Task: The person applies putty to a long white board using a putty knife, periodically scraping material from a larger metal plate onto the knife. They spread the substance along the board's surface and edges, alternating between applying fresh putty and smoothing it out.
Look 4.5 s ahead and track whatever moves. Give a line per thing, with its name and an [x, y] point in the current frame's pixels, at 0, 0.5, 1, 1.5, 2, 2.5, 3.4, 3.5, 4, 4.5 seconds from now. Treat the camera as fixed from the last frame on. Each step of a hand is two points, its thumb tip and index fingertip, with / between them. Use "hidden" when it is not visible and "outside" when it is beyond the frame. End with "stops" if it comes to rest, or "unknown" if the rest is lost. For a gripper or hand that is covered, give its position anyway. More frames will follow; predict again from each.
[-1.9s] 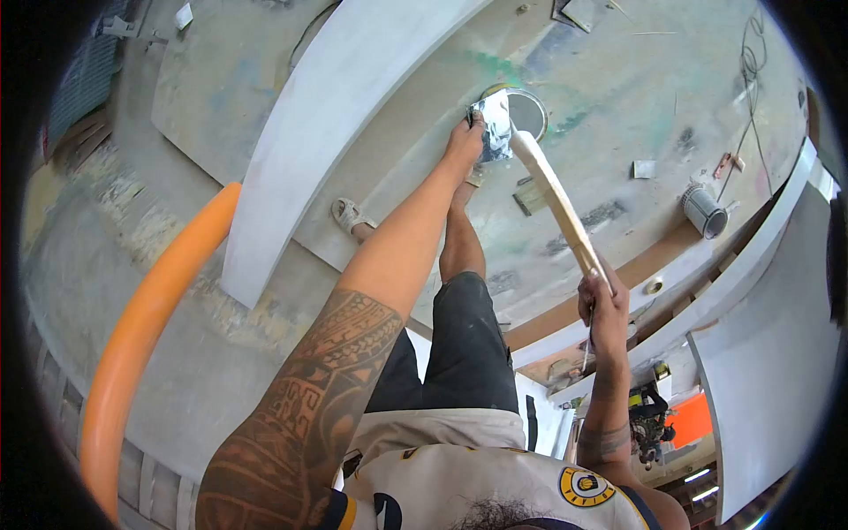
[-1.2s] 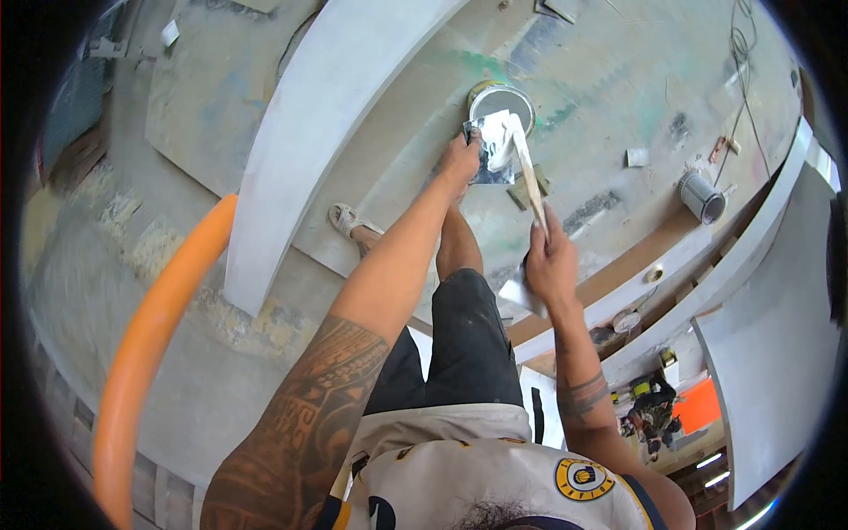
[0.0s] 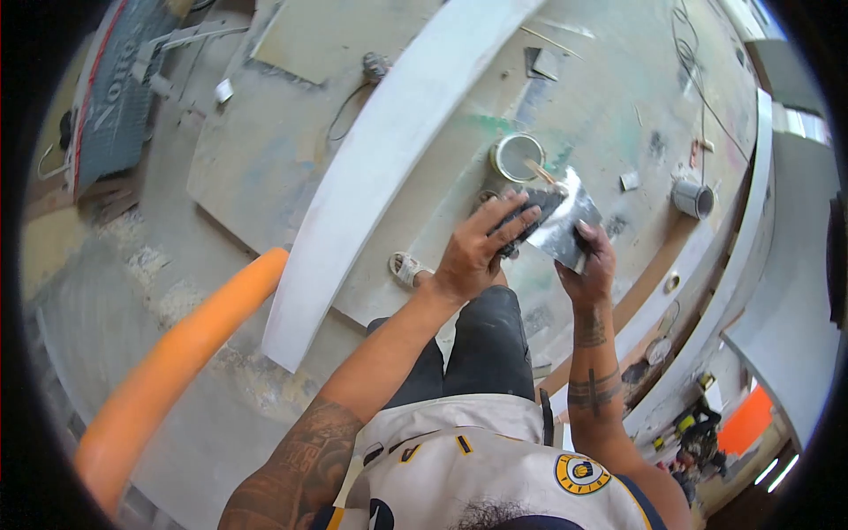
large putty-stained metal plate: [522, 219] [399, 309] [273, 314] [296, 252] [319, 154] [317, 128] [328, 106] [327, 105] [328, 109] [325, 120]
small flat metal putty knife: [566, 225] [406, 347] [358, 288] [375, 180] [475, 3] outside outside outside outside outside
left hand: [512, 240]/[535, 214] [378, 290]/[402, 282] [270, 334]/[267, 310] [296, 274]/[294, 247] [293, 162]/[305, 169] [290, 131]/[300, 139] [301, 106]/[313, 118] [301, 105]/[314, 117] [303, 110]/[316, 120] [298, 123]/[311, 133]
right hand: [584, 226]/[569, 208] [425, 362]/[397, 381] [373, 282]/[367, 274] [391, 172]/[382, 173] [482, 6]/[482, 5] outside outside outside outside outside

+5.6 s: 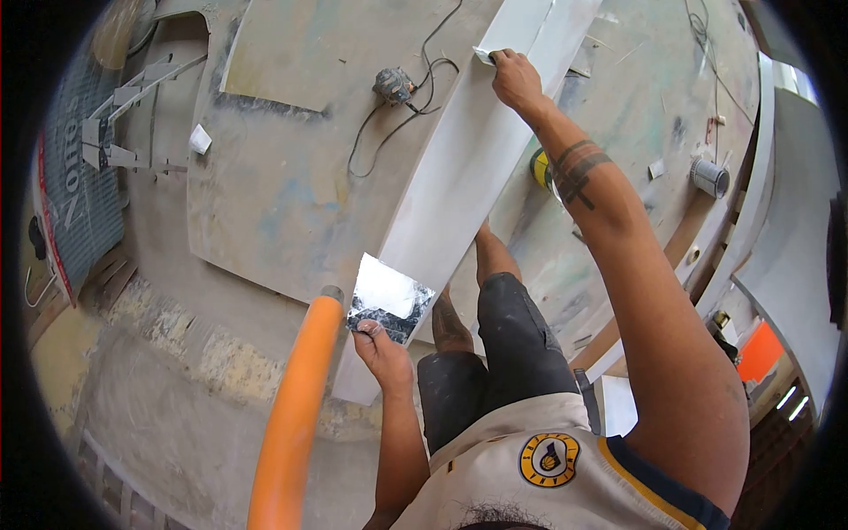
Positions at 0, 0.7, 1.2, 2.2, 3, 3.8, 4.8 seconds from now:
large putty-stained metal plate: [388, 299] [363, 341] [359, 364] [362, 364] [423, 281] [399, 278] [434, 264]
small flat metal putty knife: [486, 56] [453, 118] [430, 166] [390, 240] [517, 4] [441, 115] outside
left hand: [362, 320]/[372, 306] [343, 360]/[351, 345] [340, 381]/[347, 365] [344, 382]/[350, 370] [400, 305]/[413, 298] [378, 301]/[392, 294] [413, 284]/[425, 278]
right hand: [502, 69]/[494, 59] [466, 131]/[461, 120] [443, 178]/[438, 169] [405, 249]/[397, 239] [514, 17]/[507, 4] [450, 137]/[430, 116] outside

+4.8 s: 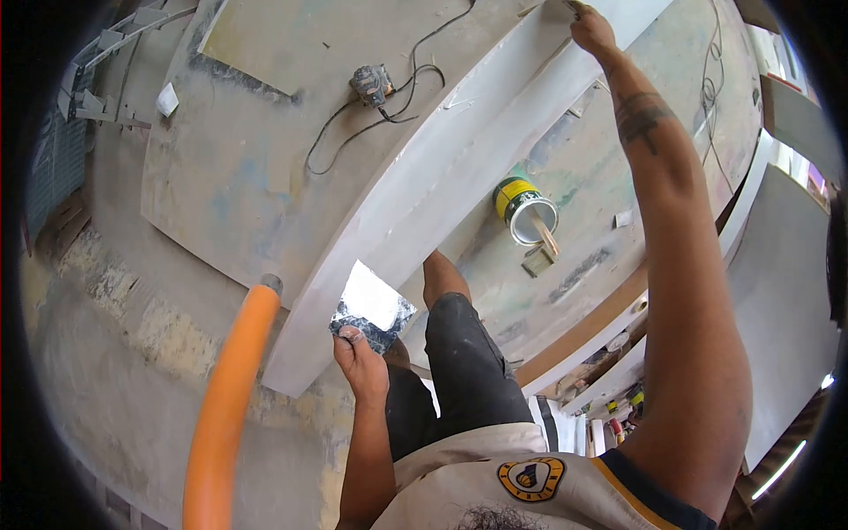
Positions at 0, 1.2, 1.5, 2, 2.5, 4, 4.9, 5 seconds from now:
large putty-stained metal plate: [371, 307] [319, 361] [313, 377] [294, 391] [289, 383] [413, 293] [406, 266] [409, 266]
small flat metal putty knife: [574, 8] [423, 150] [393, 183] [353, 239] [322, 296] [597, 94] [584, 43] [592, 38]
left hand: [346, 327]/[360, 319] [298, 379]/[314, 376] [295, 394]/[310, 390] [281, 406]/[293, 404] [272, 397]/[276, 383] [407, 307]/[414, 276] [384, 281]/[395, 280] [385, 283]/[396, 284]
right hand: [574, 20]/outside [441, 167]/[425, 144] [410, 200]/[396, 177] [365, 253]/[352, 235] [338, 306]/[320, 293] [597, 113]/[593, 92] [602, 57]/[590, 38] [607, 53]/[595, 36]

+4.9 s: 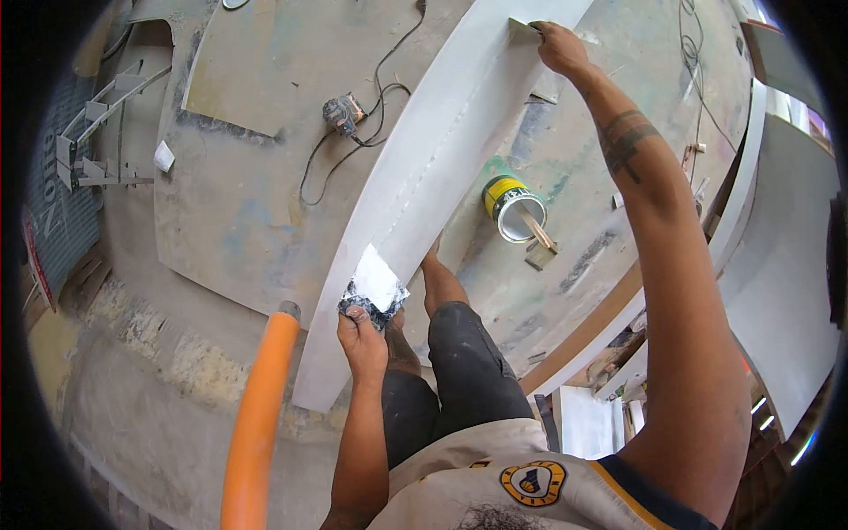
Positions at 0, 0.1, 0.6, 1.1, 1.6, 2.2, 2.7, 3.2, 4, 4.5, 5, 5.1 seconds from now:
large putty-stained metal plate: [374, 288] [376, 288] [367, 299] [345, 335] [329, 375] [317, 400] [315, 406] [345, 379] [444, 294] [454, 287] [427, 309] [421, 316]
small flat metal putty knife: [525, 30] [532, 23] [504, 37] [449, 108] [397, 201] [360, 274] [353, 319] [437, 213] [553, 61] [545, 21] [505, 65] [497, 79]
left hand: [354, 304]/[368, 301] [355, 306]/[369, 304] [348, 315]/[362, 309] [329, 350]/[342, 348] [317, 388]/[327, 388] [309, 412]/[317, 412] [304, 420]/[316, 414] [329, 392]/[341, 387] [427, 319]/[434, 321] [438, 313]/[445, 309] [409, 333]/[416, 332] [405, 339]/[411, 339]
right hand: [546, 40]/[531, 23] [550, 35]/[535, 20] [526, 51]/[511, 36] [472, 121]/[456, 104] [415, 215]/[401, 195] [372, 284]/[362, 267] [368, 328]/[355, 316] [454, 222]/[428, 210] [572, 78]/[556, 51] [561, 34]/[551, 19] [520, 83]/[512, 65] [510, 96]/[503, 77]

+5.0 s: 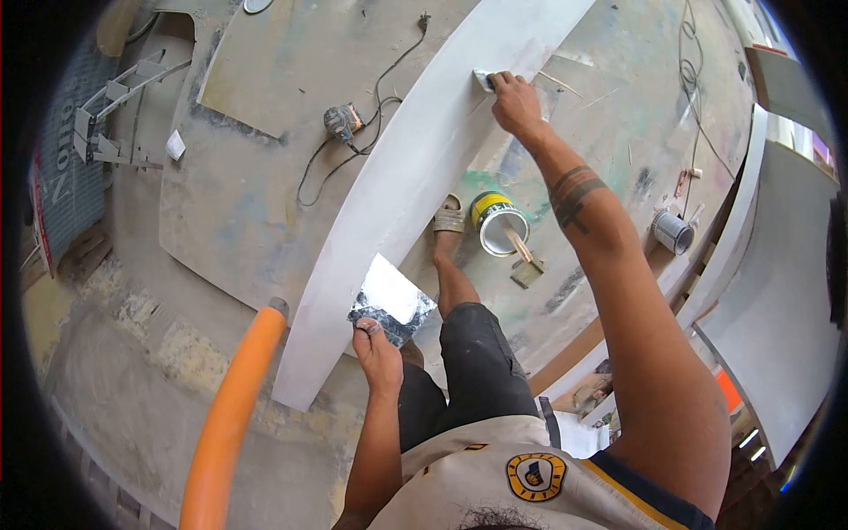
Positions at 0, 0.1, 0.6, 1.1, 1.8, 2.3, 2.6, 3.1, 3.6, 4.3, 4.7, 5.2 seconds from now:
large putty-stained metal plate: [391, 301] [386, 308] [357, 347] [332, 379] [317, 397] [315, 394] [322, 389] [355, 366] [410, 310] [403, 320] [369, 366] [333, 404]
small flat metal putty knife: [486, 81] [477, 94] [431, 157] [390, 218] [351, 283] [329, 332] [307, 399] [391, 342] [547, 81] [492, 126] [422, 218] [374, 292]
left hand: [372, 322]/[378, 322] [368, 328]/[374, 328] [342, 364]/[348, 362] [324, 395]/[329, 393] [312, 411]/[315, 405] [305, 407]/[306, 396] [300, 383]/[312, 370] [335, 358]/[344, 336] [382, 314]/[389, 293] [371, 325]/[383, 297] [343, 370]/[352, 343] [313, 408]/[320, 390]
right hand: [500, 98]/[493, 81] [489, 110]/[483, 92] [442, 174]/[435, 151] [403, 235]/[394, 213] [363, 297]/[351, 278] [343, 340]/[331, 327] [335, 405]/[301, 403] [411, 356]/[382, 348] [550, 95]/[543, 73] [502, 141]/[495, 122] [433, 232]/[425, 213] [382, 306]/[375, 289]

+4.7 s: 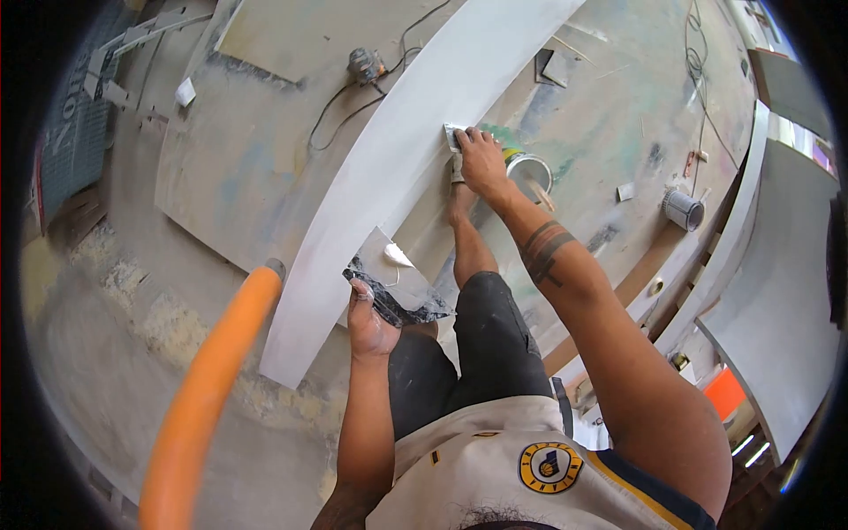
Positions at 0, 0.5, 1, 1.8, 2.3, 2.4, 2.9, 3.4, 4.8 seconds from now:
large putty-stained metal plate: [394, 281] [335, 355] [345, 334] [316, 336] [320, 357] [320, 357] [338, 343] [343, 344] [509, 238]
small flat metal putty knife: [456, 136] [392, 225] [361, 297] [425, 234] [392, 212] [371, 250] [357, 359] [419, 243] [530, 243]
left hand: [360, 282]/[373, 254] [310, 358]/[319, 336] [321, 331]/[337, 315] [284, 332]/[303, 310] [291, 356]/[306, 334] [292, 356]/[307, 335] [321, 341]/[332, 324] [318, 334]/[336, 316] [497, 241]/[506, 216]
right hand: [467, 151]/[460, 132] [401, 242]/[394, 220] [385, 311]/[360, 295] [444, 249]/[425, 226] [401, 228]/[393, 205] [381, 263]/[370, 242] [373, 370]/[348, 370] [423, 245]/[426, 240] [543, 241]/[537, 238]

